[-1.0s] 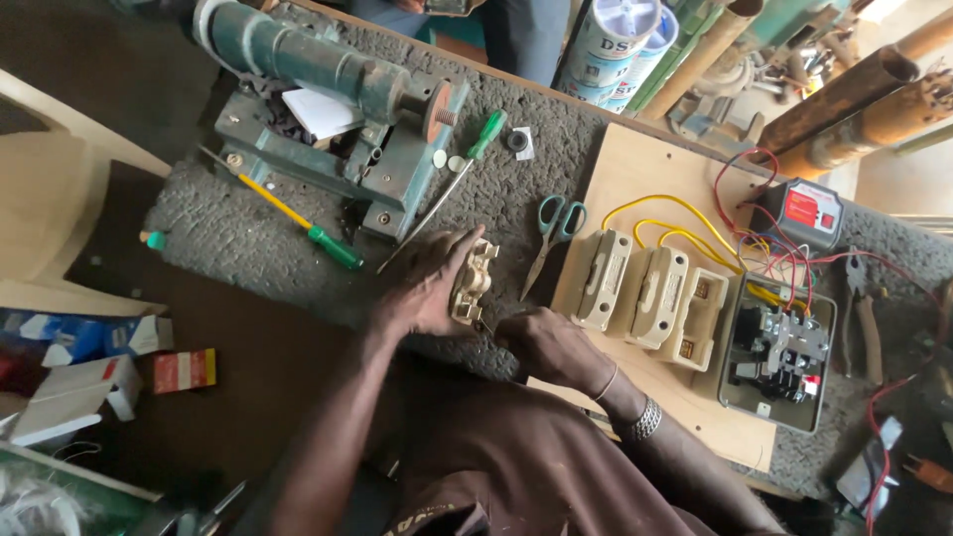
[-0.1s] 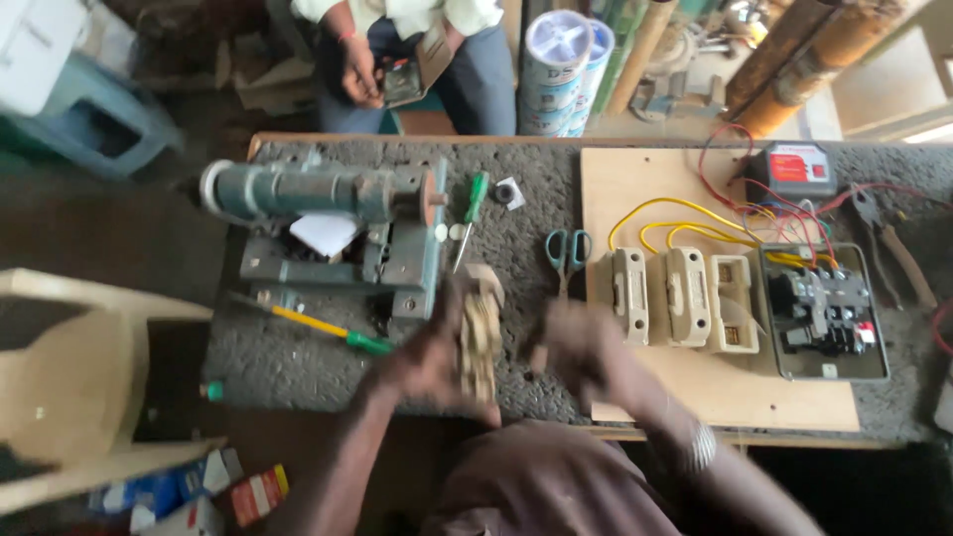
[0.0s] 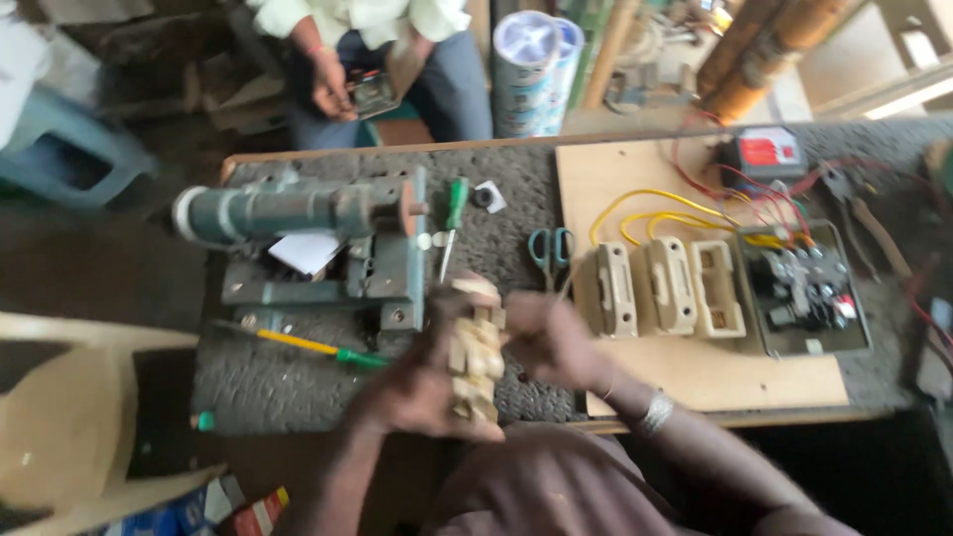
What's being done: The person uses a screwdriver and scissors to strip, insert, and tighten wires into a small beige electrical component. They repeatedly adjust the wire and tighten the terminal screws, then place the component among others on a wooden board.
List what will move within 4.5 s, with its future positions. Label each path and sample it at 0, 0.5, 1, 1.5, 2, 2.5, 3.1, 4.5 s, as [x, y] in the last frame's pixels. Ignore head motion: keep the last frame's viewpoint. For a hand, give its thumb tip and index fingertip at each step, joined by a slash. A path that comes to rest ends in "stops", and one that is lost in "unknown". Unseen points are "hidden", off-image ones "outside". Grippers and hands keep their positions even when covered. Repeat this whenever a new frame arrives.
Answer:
beige ceramic fuse carrier: [475, 354] [454, 329] [457, 271] [401, 298] [410, 338] [661, 363] [761, 245] [647, 197]
thin white wire: [485, 413] [451, 438] [451, 401] [493, 360] [475, 307] stops
left hand: [482, 441]/[457, 279] [447, 395]/[418, 255] [449, 365]/[426, 239] [382, 413]/[382, 254] [453, 417]/[389, 297] [553, 373]/[652, 373] [510, 382]/[504, 354] [494, 369]/[487, 351]
right hand: [514, 359]/[519, 353] [496, 398]/[474, 379] [478, 410]/[475, 406] [476, 249]/[474, 254] [483, 246]/[491, 215] [630, 416]/[605, 363] [733, 277]/[759, 234] [658, 257]/[657, 219]

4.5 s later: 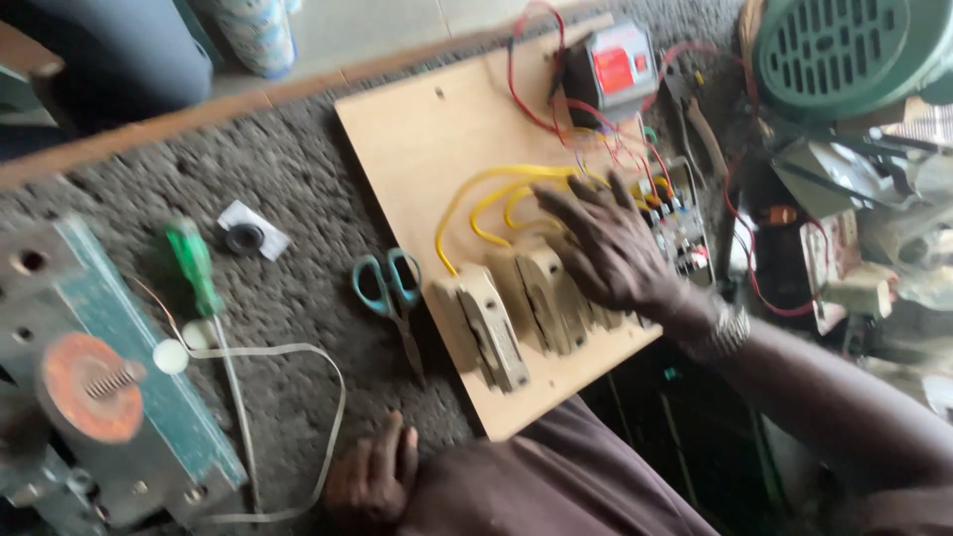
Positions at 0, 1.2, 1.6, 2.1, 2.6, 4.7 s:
beige ceramic fuse carrier: [584, 268] [673, 291] [643, 304] stops
left hand: [406, 427]/[388, 412] [451, 478]/[422, 459] [461, 491]/[439, 469] [468, 465]/[457, 446] [483, 464]/[475, 452] [333, 449]/[330, 455]
right hand: [565, 250]/[550, 195] [630, 343]/[652, 280] [637, 448]/[631, 430] [605, 466]/[602, 458] [682, 515]/[640, 484] [899, 244]/[889, 240]

